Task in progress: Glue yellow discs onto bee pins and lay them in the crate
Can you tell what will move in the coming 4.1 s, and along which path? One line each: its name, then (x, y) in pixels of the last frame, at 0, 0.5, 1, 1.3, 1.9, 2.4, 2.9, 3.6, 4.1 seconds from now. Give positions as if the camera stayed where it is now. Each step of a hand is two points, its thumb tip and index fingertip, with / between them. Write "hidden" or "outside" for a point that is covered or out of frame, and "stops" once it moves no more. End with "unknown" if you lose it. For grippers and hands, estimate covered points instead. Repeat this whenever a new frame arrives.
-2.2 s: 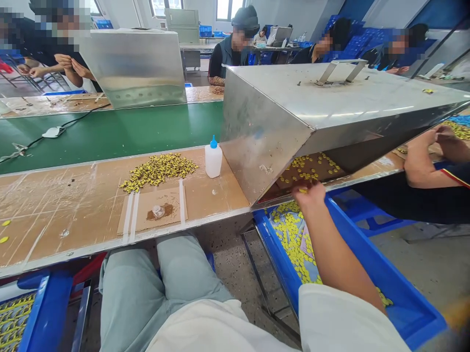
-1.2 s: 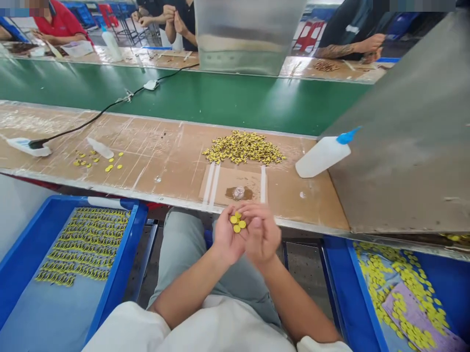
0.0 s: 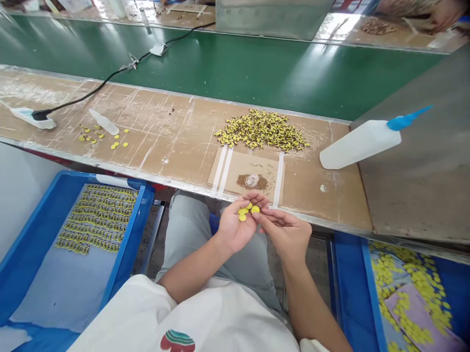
handful of yellow discs: (245, 211) (244, 210) (248, 207) (245, 211) (243, 212) (221, 187) (220, 191) (220, 192) hidden
yellow disc: (255, 209) (265, 210) (262, 203) (252, 198) (253, 200) (230, 181) (226, 177) (227, 174) (227, 170)
left hand: (251, 203)/(252, 194) (254, 200)/(254, 196) (262, 205)/(262, 200) (251, 194)/(257, 197) (250, 198)/(253, 194) (230, 183)/(229, 176) (226, 178)/(226, 173) (227, 176)/(226, 171) (227, 171)/(226, 166)
right hand: (255, 214)/(261, 210) (263, 213)/(264, 207) (264, 206)/(261, 209) (265, 210)/(274, 196) (274, 194)/(272, 183) (261, 146)/(263, 146) (266, 151)/(265, 149) (270, 154)/(269, 151) (275, 156)/(278, 152)

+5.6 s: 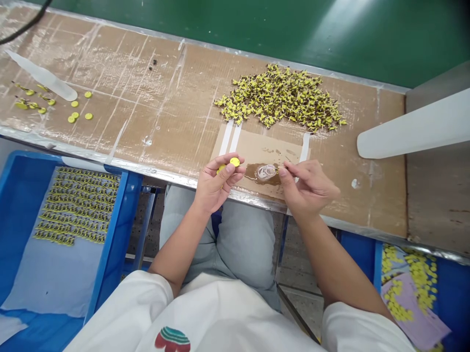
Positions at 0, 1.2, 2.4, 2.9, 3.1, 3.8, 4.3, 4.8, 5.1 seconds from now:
handful of yellow discs: (222, 168) (228, 177) (239, 189) (236, 192) (236, 192) (208, 190) (190, 189) (167, 181) (167, 181)
yellow disc: (235, 161) (243, 169) (261, 180) (260, 181) (260, 180) (247, 178) (213, 166) (204, 151) (199, 144)
yellow and brown bee pin: (277, 167) (301, 169) (270, 179) (266, 181) (265, 181) (250, 179) (215, 167) (205, 150) (200, 142)
left hand: (235, 165)/(233, 155) (244, 172)/(244, 162) (262, 184)/(264, 173) (262, 185)/(261, 173) (261, 184)/(260, 173) (246, 188)/(244, 171) (208, 173)/(208, 163) (160, 163)/(171, 155) (157, 164)/(168, 154)
right hand: (281, 172)/(287, 163) (308, 168)/(316, 163) (276, 184)/(284, 175) (271, 187)/(280, 180) (269, 187)/(277, 179) (253, 182)/(261, 177) (214, 167)/(218, 162) (190, 128)/(190, 127) (191, 132)/(192, 129)

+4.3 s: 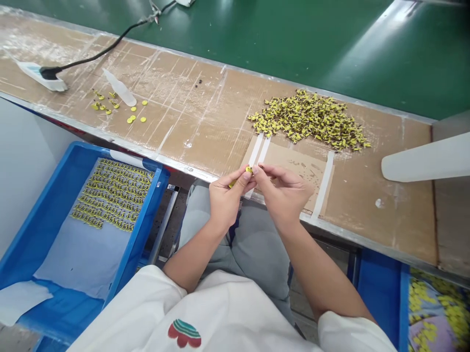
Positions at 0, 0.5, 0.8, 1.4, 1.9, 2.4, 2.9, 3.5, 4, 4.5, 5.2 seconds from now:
handful of yellow discs: (231, 185) (207, 178) (206, 178) (219, 183) (239, 197) (242, 193) (246, 194) (253, 195) (241, 197) (243, 188) (245, 188)
yellow disc: (249, 169) (240, 156) (235, 150) (228, 139) stops
yellow disc: hidden hidden hidden hidden (246, 182) (253, 185) (266, 188) (266, 189) (251, 175) (254, 167) (256, 169)
yellow and brown bee pin: (251, 170) (241, 156) (236, 148) (228, 136) stops
left hand: (251, 173)/(249, 166) (203, 162)/(214, 156) (201, 162)/(212, 155) (218, 167)/(231, 159) (247, 182)/(256, 171) (263, 187)/(261, 178) (265, 190)/(264, 184) (270, 193)/(268, 183) (250, 175)/(251, 171) (253, 166)/(252, 164) (258, 171)/(256, 164)
right hand: (257, 169)/(259, 165) (228, 136)/(227, 135) (227, 139)/(227, 137) (229, 188)/(224, 182) (251, 187)/(247, 181) (261, 183)/(263, 174) (270, 186)/(276, 183) (274, 188)/(271, 191) (307, 144)/(308, 139) (295, 143)/(295, 137) (295, 140)/(301, 135)

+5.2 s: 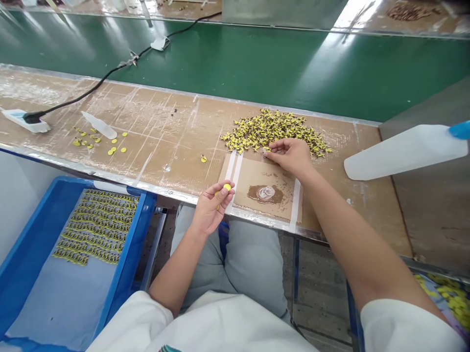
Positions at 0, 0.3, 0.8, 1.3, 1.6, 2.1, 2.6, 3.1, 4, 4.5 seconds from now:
handful of yellow discs: (219, 206) (219, 206) (221, 206) hidden hidden hidden (218, 194) (220, 207) (220, 207) (229, 215)
yellow disc: (227, 187) (227, 186) (227, 186) (226, 185) (226, 186) (227, 186) (228, 184) (227, 185) (226, 185) (238, 192)
yellow and brown bee pin: hidden (290, 157) (290, 157) (295, 154) (301, 169) (294, 184) (270, 189) (267, 189) (269, 192) (286, 195)
left hand: (228, 188)/(227, 182) (228, 188)/(227, 181) (229, 188)/(226, 181) (228, 188)/(224, 181) (228, 189)/(224, 181) (227, 189)/(224, 181) (228, 187)/(227, 181) (227, 186)/(226, 181) (227, 186)/(226, 180) (236, 194)/(236, 187)
right hand: (264, 154)/(269, 149) (284, 158)/(289, 157) (296, 161)/(301, 157) (294, 149)/(297, 147) (301, 168)/(303, 165) (295, 182)/(298, 176) (274, 188)/(275, 185) (273, 189)/(275, 186) (272, 195)/(275, 188) (293, 193)/(299, 189)

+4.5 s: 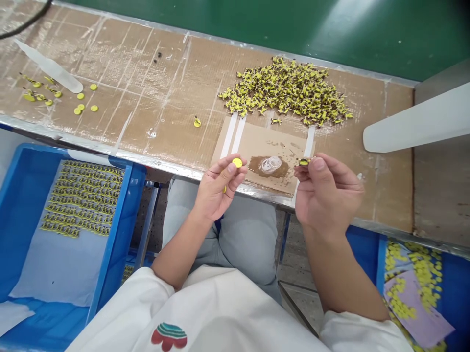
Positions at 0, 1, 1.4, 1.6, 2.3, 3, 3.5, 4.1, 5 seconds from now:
handful of yellow discs: (225, 189) (232, 183) (233, 183) (231, 183) (231, 185) (223, 186) (203, 189) (185, 195) (173, 183)
yellow disc: (237, 162) (253, 174) (253, 174) (254, 173) (253, 175) (247, 174) (230, 172) (212, 171) hidden
yellow and brown bee pin: (304, 162) (261, 174) (260, 174) (259, 175) (256, 176) (250, 175) (231, 174) (212, 172) hidden
left hand: (236, 164)/(236, 156) (251, 174)/(254, 167) (252, 174)/(255, 167) (253, 174)/(254, 167) (253, 176)/(253, 169) (247, 177)/(248, 169) (229, 179)/(226, 164) (207, 179)/(205, 166) (169, 168)/(178, 155)
right hand: (309, 161)/(317, 156) (267, 174)/(275, 167) (267, 174)/(274, 167) (265, 175)/(272, 168) (262, 180)/(271, 171) (255, 181)/(260, 173) (236, 175)/(241, 168) (209, 171)/(217, 167) (204, 128)/(206, 125)

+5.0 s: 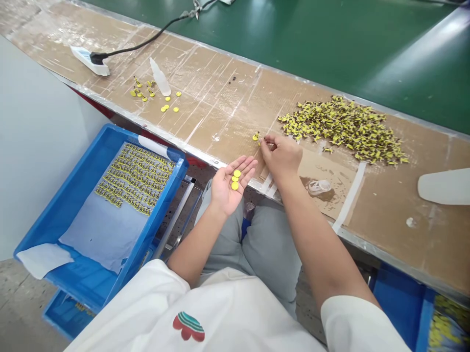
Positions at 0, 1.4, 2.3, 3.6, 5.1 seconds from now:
handful of yellow discs: (235, 180) (265, 207) hidden (266, 198) (285, 191)
yellow disc: (237, 173) (282, 193) (295, 199) (277, 177) (299, 172)
yellow and brown bee pin: hidden hidden hidden (328, 149) (339, 185)
left hand: (235, 167)/(246, 158) (283, 190)/(288, 184) (297, 198)/(297, 192) (278, 179)/(276, 172) (300, 171)/(300, 167)
right hand: (264, 140)/(263, 139) (289, 191)/(292, 183) (308, 208)/(306, 199) (334, 150)/(332, 148) (338, 190)/(347, 186)

